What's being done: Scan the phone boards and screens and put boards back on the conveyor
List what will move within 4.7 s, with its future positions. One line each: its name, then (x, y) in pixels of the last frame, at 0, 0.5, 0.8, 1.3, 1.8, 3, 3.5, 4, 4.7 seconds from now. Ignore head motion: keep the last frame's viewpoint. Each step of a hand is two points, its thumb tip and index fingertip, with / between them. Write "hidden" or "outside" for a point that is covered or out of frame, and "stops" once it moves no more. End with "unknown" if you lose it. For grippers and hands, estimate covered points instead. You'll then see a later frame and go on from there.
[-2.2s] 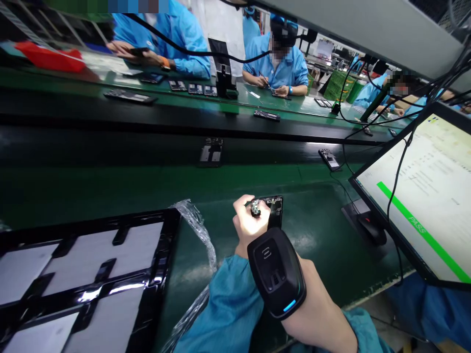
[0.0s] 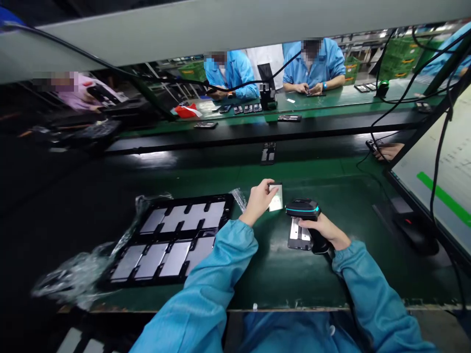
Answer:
black handheld barcode scanner: (306, 216) (309, 213) (320, 203) (322, 203) (336, 212) hidden hidden hidden (297, 225)
black phone with exposed board: (300, 233) (300, 233) (300, 233) (308, 229) (310, 231) (323, 159) stops
black phone with exposed board: (269, 152) (269, 152) (269, 152) (269, 152) (269, 152) (274, 167) (271, 196) (274, 195) (289, 203)
flat silver phone battery: (275, 197) (276, 196) (298, 217) (308, 222) (312, 233) (322, 162) stops
left hand: (275, 189)/(274, 184) (275, 188)/(273, 183) (295, 209)/(294, 201) (306, 213)/(305, 208) (310, 247)/(298, 224) (272, 157)/(278, 160) (257, 187)/(274, 179) (267, 181)/(283, 177) (289, 189)/(288, 190)
right hand: (298, 224)/(295, 216) (302, 223)/(297, 217) (313, 205)/(308, 204) (317, 202)/(310, 201) (326, 214)/(323, 208) unknown

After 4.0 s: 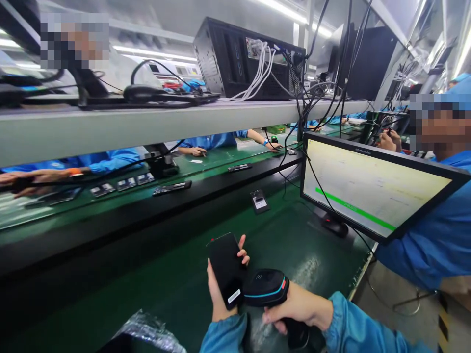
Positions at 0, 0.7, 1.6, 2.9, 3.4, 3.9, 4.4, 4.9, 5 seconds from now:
black handheld barcode scanner: hidden (269, 281) (253, 283) (273, 287) (279, 294) (285, 297) (291, 306) (290, 292) (291, 289)
black phone with exposed board: (227, 269) (240, 267) (234, 260) (238, 270) (241, 270) (243, 272) (246, 271) (254, 267) (255, 265)
left hand: (212, 258)/(230, 240) (243, 248)/(242, 251) (233, 254)/(240, 262) (240, 259)/(233, 259) (242, 259)/(226, 255) (244, 258)/(226, 255) (247, 257)/(228, 254) (258, 257)/(239, 255) (259, 258)/(240, 255)

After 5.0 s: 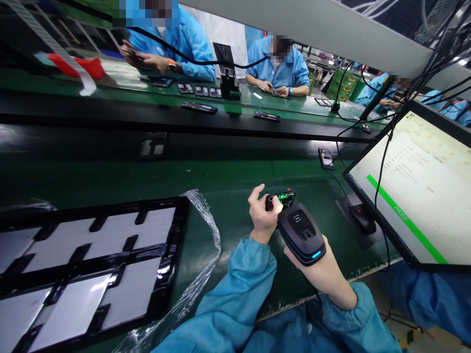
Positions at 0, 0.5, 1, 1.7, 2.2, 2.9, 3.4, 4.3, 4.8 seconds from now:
black handheld barcode scanner: (301, 234) (297, 229) (295, 226) (303, 229) (280, 238) (277, 235) (265, 226) (269, 228) (272, 229)
black phone with exposed board: (280, 202) (280, 202) (279, 201) (271, 207) (272, 197) (271, 196) (270, 197) (266, 195) (266, 192)
left hand: (274, 198)/(260, 187) (274, 198)/(265, 190) (276, 199)/(265, 190) (267, 193)/(255, 177) (269, 193)/(252, 177) (263, 191)/(245, 178) (262, 192)/(244, 181) (259, 188)/(243, 175) (259, 187)/(241, 176)
right hand: (284, 255)/(289, 242) (281, 251)/(286, 241) (279, 244)/(284, 238) (288, 246)/(295, 245) (276, 259)/(273, 246) (269, 251)/(268, 244) (257, 240)/(259, 234) unknown

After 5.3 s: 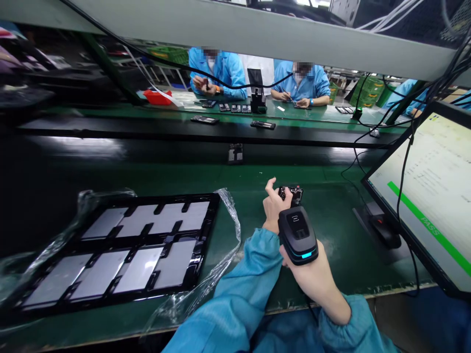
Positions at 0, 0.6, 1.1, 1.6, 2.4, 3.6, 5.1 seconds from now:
black handheld barcode scanner: (298, 235) (323, 220) (306, 212) (309, 217) (317, 216) (346, 217) (304, 209)
black phone with exposed board: (291, 197) (300, 226) (342, 163) stops
black phone with exposed board: (235, 153) (235, 153) (235, 153) (235, 153) (235, 153) (262, 153) (288, 189)
flat silver phone battery: (138, 269) (138, 269) (152, 265) (270, 202) (287, 199) (344, 166) (344, 166)
left hand: (287, 191)/(274, 179) (303, 204)/(297, 197) (156, 270)/(148, 267) (266, 195)/(264, 187) (284, 195)/(281, 187) (285, 157)/(273, 152) (301, 205)/(297, 202)
right hand: (283, 250)/(289, 248) (311, 223)/(308, 218) (302, 217)/(297, 213) (305, 228)/(299, 221) (312, 220)/(306, 215) (341, 216)/(335, 212) (298, 226)/(306, 202)

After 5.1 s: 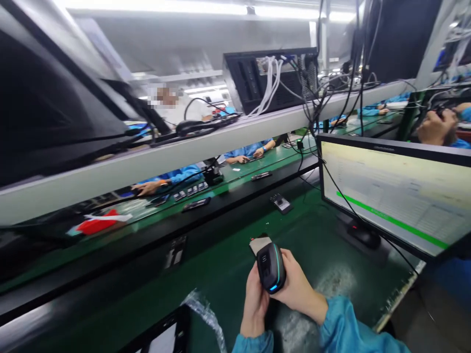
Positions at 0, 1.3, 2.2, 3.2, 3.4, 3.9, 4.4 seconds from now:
black handheld barcode scanner: (271, 268) (254, 314) (311, 319) (260, 310) (268, 297) (266, 314) (250, 336)
black phone with exposed board: (261, 247) (246, 279) (268, 290) (255, 272) (251, 280) (248, 278) (249, 276)
left hand: (269, 264)/(266, 261) (233, 277)/(261, 257) (265, 270)/(263, 268) (241, 271)/(253, 274) (242, 271)/(248, 276) (241, 274)/(240, 275) (242, 272)/(233, 278)
right hand: (273, 291)/(269, 259) (267, 329)/(247, 296) outside/(303, 338) (260, 341)/(254, 327) (257, 329)/(263, 319) (259, 350)/(257, 337) outside

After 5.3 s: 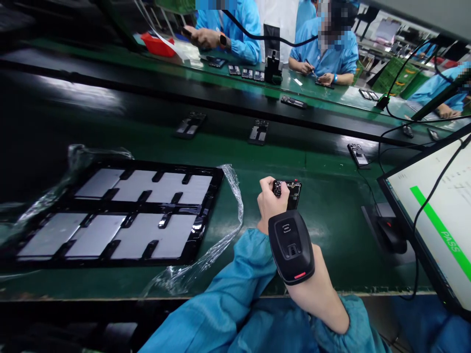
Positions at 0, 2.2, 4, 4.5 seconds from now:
black handheld barcode scanner: (291, 247) (307, 215) (345, 214) (325, 200)
black phone with exposed board: (289, 194) (349, 149) stops
black phone with exposed board: (259, 131) (259, 131) (287, 132) (279, 146)
flat silver phone battery: (94, 235) (294, 192) (349, 153) (349, 153)
left hand: (283, 184)/(275, 181) (284, 177)/(282, 171) (303, 138)/(290, 135) (284, 141)/(285, 143)
right hand: (282, 271)/(279, 266) (302, 223)/(297, 209) (341, 217)/(334, 210) (316, 207)/(320, 192)

